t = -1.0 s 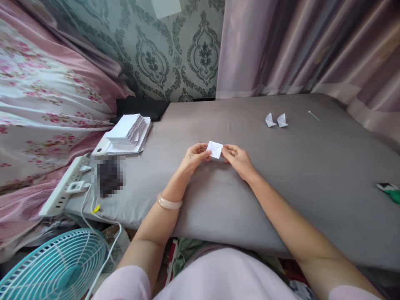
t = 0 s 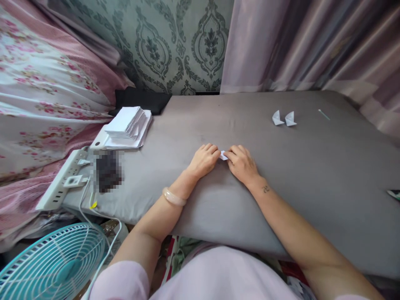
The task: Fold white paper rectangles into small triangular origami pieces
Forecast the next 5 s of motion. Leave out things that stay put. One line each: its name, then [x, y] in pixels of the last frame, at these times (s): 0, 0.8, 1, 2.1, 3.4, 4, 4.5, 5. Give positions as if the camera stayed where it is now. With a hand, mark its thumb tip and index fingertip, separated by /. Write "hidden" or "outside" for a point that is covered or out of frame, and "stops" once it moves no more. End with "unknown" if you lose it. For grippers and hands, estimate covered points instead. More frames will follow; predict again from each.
right hand: [228, 156]/[222, 156] [229, 155]/[228, 160] [229, 155]/[230, 160] [228, 154]/[231, 160] [229, 157]/[232, 160] [230, 157]/[233, 162] [238, 157]/[232, 154] [239, 163]/[230, 166]

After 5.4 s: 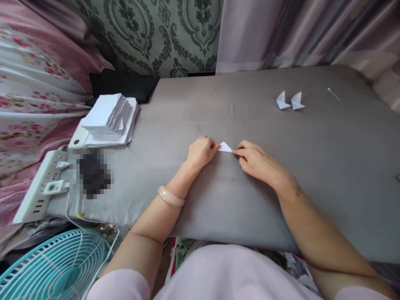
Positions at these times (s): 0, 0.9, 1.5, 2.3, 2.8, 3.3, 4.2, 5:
white folded origami paper: [225, 148] [223, 145] [221, 146] [221, 147] [221, 146] [223, 146] [224, 148] [220, 139]
left hand: [219, 146]/[214, 149] [219, 145]/[214, 149] [214, 146]/[211, 151] [213, 148]/[210, 146] [213, 147]/[211, 148] [217, 161]/[220, 158] [221, 149]/[220, 146] [227, 145]/[219, 142]
right hand: [242, 156]/[230, 157] [226, 158]/[221, 148] [223, 159]/[221, 151] [227, 156]/[221, 150] [228, 159]/[220, 150] [228, 159]/[221, 154] [230, 151]/[228, 146] [224, 144]/[227, 136]

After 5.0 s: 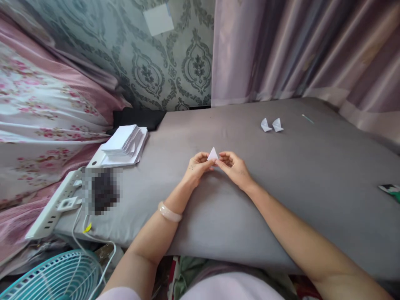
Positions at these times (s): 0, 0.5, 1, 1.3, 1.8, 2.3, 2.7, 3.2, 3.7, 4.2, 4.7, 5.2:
white folded origami paper: [213, 156] [217, 158] [217, 150] [213, 145] [214, 149] [213, 149] [210, 148] [209, 149] [209, 149] [211, 149] [214, 151] [216, 152]
left hand: [218, 160]/[212, 159] [218, 163]/[216, 161] [219, 152]/[215, 152] [217, 149]/[214, 150] [215, 153]/[213, 153] [214, 152]/[212, 150] [211, 151]/[209, 150] [209, 151]/[208, 149] [209, 151]/[208, 149] [211, 151]/[209, 149] [214, 154]/[213, 151] [214, 156]/[215, 155]
right hand: [217, 160]/[220, 154] [220, 157]/[218, 158] [223, 137]/[216, 151] [216, 151]/[215, 150] [218, 153]/[218, 148] [219, 156]/[213, 148] [217, 159]/[210, 149] [218, 160]/[209, 152] [223, 157]/[218, 153] [224, 157]/[218, 154] [222, 158]/[221, 156] [220, 155]/[220, 155]

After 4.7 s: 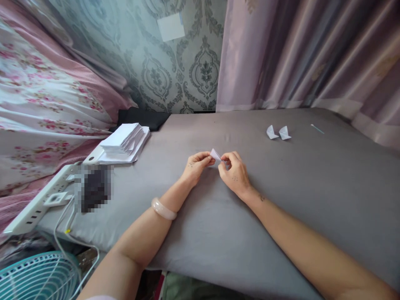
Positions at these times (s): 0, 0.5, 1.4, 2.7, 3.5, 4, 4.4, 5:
white folded origami paper: [215, 155] [217, 156] [217, 157] [221, 164] [217, 154] [216, 157] [214, 162] [215, 164]
left hand: [215, 157]/[214, 155] [215, 160]/[215, 159] [213, 161]/[213, 160] [221, 163]/[218, 165] [218, 157]/[212, 157] [220, 158]/[218, 154] [216, 155]/[216, 157] [216, 156]/[214, 160]
right hand: [223, 163]/[222, 161] [221, 160]/[221, 159] [218, 159]/[218, 159] [222, 159]/[222, 165] [219, 157]/[222, 157] [216, 159]/[222, 154] [215, 159]/[213, 162] [212, 160]/[212, 169]

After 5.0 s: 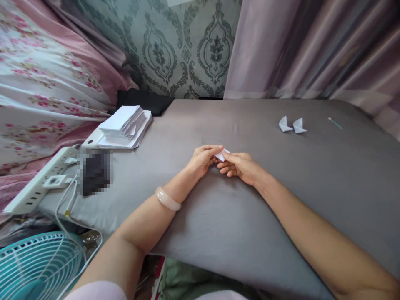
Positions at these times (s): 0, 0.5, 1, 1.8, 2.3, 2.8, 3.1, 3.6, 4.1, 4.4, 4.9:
left hand: [225, 146]/[222, 152] [224, 146]/[223, 154] [227, 147]/[223, 157] [221, 144]/[221, 156] [225, 154]/[225, 152] [226, 153]/[225, 152] [226, 154]/[227, 153] [225, 155]/[230, 154] [226, 157]/[228, 155] stops
right hand: [220, 151]/[219, 160] [219, 155]/[222, 164] [219, 151]/[223, 164] [225, 153]/[223, 155] [225, 153]/[225, 153] [226, 156]/[224, 152] [228, 155]/[224, 153] [229, 154]/[225, 153] [229, 156]/[224, 154] [228, 156]/[224, 155] [231, 154]/[226, 154]

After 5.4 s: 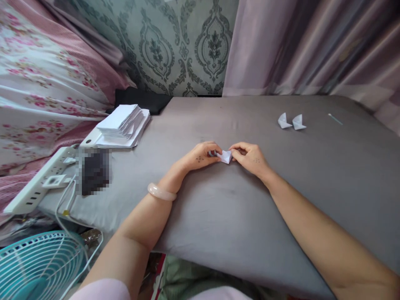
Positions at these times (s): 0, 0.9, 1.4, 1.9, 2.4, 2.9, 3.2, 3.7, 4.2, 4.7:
white folded origami paper: [226, 157] [223, 154] [225, 155] [223, 152] [224, 148] [224, 149] [220, 146] [219, 147] [222, 152] [224, 149]
left hand: [222, 159]/[222, 157] [218, 155]/[223, 147] [218, 157]/[222, 154] [217, 156]/[219, 156] [221, 150]/[218, 149] [222, 147]/[217, 140] [225, 148]/[220, 143] [224, 147]/[218, 145] [219, 138]/[219, 146] [217, 138]/[216, 149]
right hand: [233, 152]/[229, 151] [233, 152]/[231, 151] [233, 153]/[231, 152] [234, 157]/[226, 154] [228, 152]/[227, 152] [224, 154]/[231, 151] [222, 152]/[227, 147] [220, 152]/[222, 151] [223, 152]/[222, 154] [224, 151]/[226, 152]

